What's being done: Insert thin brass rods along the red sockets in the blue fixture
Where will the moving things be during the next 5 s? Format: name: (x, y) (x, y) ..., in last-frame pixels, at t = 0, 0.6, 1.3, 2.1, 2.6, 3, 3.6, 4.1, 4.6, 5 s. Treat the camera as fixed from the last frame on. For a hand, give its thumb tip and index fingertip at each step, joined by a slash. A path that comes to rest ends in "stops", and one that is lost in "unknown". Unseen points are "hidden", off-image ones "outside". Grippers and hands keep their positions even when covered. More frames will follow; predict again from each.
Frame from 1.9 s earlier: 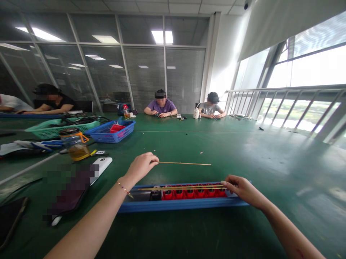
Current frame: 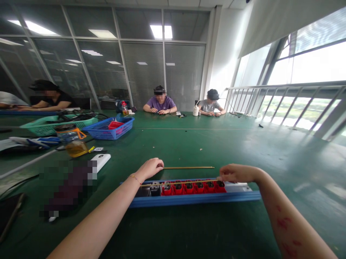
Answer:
thin brass rod: (188, 168) (188, 168) (184, 169) (184, 161) (186, 159) (189, 162) (190, 178) (188, 180) stops
thin brass rod: (188, 168) (188, 168) (184, 169) (184, 161) (186, 162) (189, 164) (190, 179) (188, 182) stops
thin brass rod: (181, 183) (194, 170) (184, 169) (184, 161) (186, 164) (189, 165) (190, 180) (188, 183) stops
left hand: (163, 168)/(163, 168) (164, 163)/(164, 167) (162, 169)/(164, 169) (162, 162)/(165, 163) (163, 164)/(163, 164) (161, 170)/(161, 173) (164, 177)/(159, 182) (161, 182)/(155, 187) (156, 187)/(151, 185) (157, 184)/(152, 184)
right hand: (221, 180)/(225, 184) (226, 165)/(230, 171) (210, 168)/(206, 168) (210, 163)/(207, 164) (213, 157)/(218, 165) (219, 159)/(224, 165) (218, 178)/(223, 181) (215, 180)/(222, 182) stops

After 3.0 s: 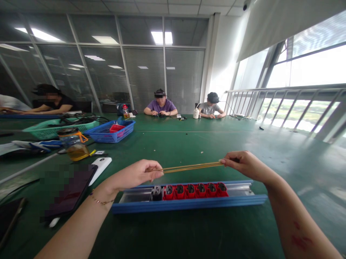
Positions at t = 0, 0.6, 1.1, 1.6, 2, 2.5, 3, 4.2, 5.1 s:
thin brass rod: (191, 165) (192, 182) (191, 185) (188, 186) (189, 185) (190, 186) (190, 186) (184, 172) (185, 174)
thin brass rod: (191, 168) (192, 183) (191, 186) (188, 187) (189, 187) (190, 187) (189, 187) (176, 187) (189, 177)
thin brass rod: (191, 169) (192, 184) (191, 188) (188, 189) (189, 188) (190, 189) (189, 189) (176, 189) (181, 190)
left hand: (164, 175)/(164, 177) (166, 181)/(161, 187) (164, 187)/(157, 191) (158, 191)/(153, 190) (159, 189)/(155, 189) (157, 190)/(153, 188) (164, 185)/(162, 190) (160, 171)/(159, 172) (164, 168)/(160, 172)
right hand: (221, 163)/(226, 169) (220, 182)/(225, 185) (218, 184)/(224, 186) (216, 186)/(222, 184) (218, 186)/(223, 184) (218, 182)/(217, 178) (211, 188)/(207, 188) (209, 183)/(205, 187) (216, 174)/(212, 175)

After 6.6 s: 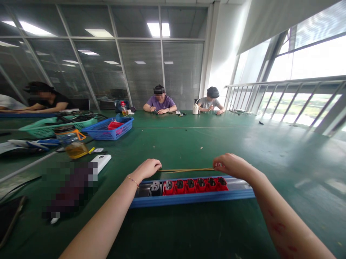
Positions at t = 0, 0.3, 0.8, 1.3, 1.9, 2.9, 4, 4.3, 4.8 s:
thin brass rod: (185, 170) (185, 170) (185, 170) (188, 169) (187, 171) (189, 175) (190, 181) stops
thin brass rod: (185, 170) (185, 170) (185, 170) (188, 170) (187, 172) (189, 176) (190, 182) stops
thin brass rod: (188, 171) (177, 171) (184, 172) (188, 172) (187, 173) (189, 177) (190, 184) stops
left hand: (161, 166)/(162, 169) (152, 161)/(155, 162) (144, 171)/(148, 170) (150, 169)/(154, 171) (155, 173)/(160, 173) (155, 173)/(156, 174) (155, 179)/(156, 178) (156, 180)/(156, 179) (156, 180)/(156, 183)
right hand: (217, 167)/(215, 170) (206, 170)/(204, 171) (212, 169)/(207, 165) (225, 170)/(220, 171) (220, 170)/(213, 169) (224, 176)/(218, 177) (223, 176)/(223, 178) (223, 177)/(224, 178) (223, 176)/(220, 179)

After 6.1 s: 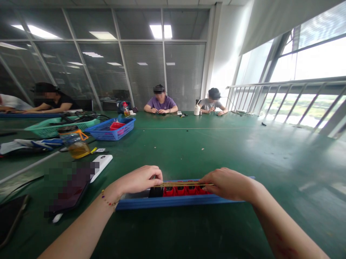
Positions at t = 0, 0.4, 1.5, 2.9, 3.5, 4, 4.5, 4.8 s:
thin brass rod: (188, 183) (188, 176) (185, 167) stops
thin brass rod: (188, 184) (181, 184) (177, 184) (186, 167) stops
thin brass rod: (188, 186) (181, 186) (177, 187) (181, 186) (180, 186) (198, 162) (185, 169) (183, 168)
left hand: (162, 180)/(161, 185) (160, 171)/(159, 174) (160, 167)/(161, 168) (163, 168)/(163, 169) (162, 168)/(162, 167) (161, 168)/(160, 168) (162, 169)/(159, 169) (158, 169)/(159, 169)
right hand: (207, 188)/(202, 189) (211, 185)/(200, 177) (211, 177)/(209, 181) (202, 168)/(196, 166) (207, 182)/(207, 185) (226, 165)/(223, 167) (205, 168)/(203, 170) (198, 166)/(197, 167)

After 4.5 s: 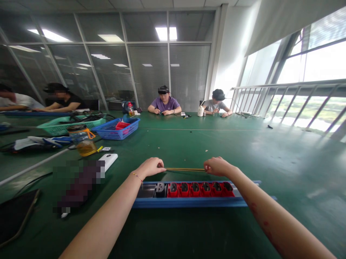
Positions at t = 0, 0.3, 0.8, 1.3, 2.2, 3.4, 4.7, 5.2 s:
thin brass rod: (189, 169) (189, 169) (185, 171) (185, 161) (195, 174) (194, 184) (191, 183) (191, 183)
thin brass rod: (189, 169) (189, 169) (185, 171) (185, 161) (195, 175) (195, 185) (191, 184) (191, 184)
thin brass rod: (189, 170) (187, 170) (185, 171) (185, 162) (196, 176) (195, 186) (191, 185) (191, 185)
left hand: (166, 170)/(164, 169) (162, 169)/(163, 169) (156, 170)/(162, 171) (159, 163)/(161, 163) (161, 175)/(165, 176) (163, 180)/(164, 183) (157, 181)/(159, 184) (157, 182)/(159, 185)
right hand: (209, 170)/(207, 172) (203, 168)/(201, 169) (214, 172)/(208, 171) (215, 163)/(209, 163) (227, 172)/(231, 176) (223, 182)/(226, 182) (202, 183)/(197, 185) (202, 184)/(198, 186)

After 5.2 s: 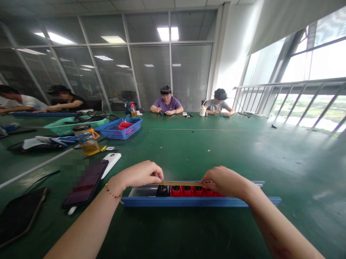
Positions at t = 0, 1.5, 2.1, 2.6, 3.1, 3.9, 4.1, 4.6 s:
thin brass rod: (195, 182) (188, 169) stops
thin brass rod: (195, 183) (181, 184) (203, 166) (188, 168) stops
thin brass rod: (195, 185) (181, 186) (188, 186) (188, 186) (185, 187) (196, 169) (189, 168) (187, 168)
left hand: (161, 181)/(163, 184) (160, 166)/(164, 168) (161, 167)/(163, 168) (164, 168)/(162, 168) (163, 167)/(162, 168) (162, 166)/(163, 168) (164, 166)/(163, 168) (161, 168)/(162, 168)
right hand: (206, 183)/(202, 186) (205, 184)/(203, 187) (218, 164)/(215, 166) (200, 170)/(195, 172) (203, 183)/(203, 184) (214, 166)/(213, 167) (205, 168)/(202, 171) (199, 171)/(193, 170)

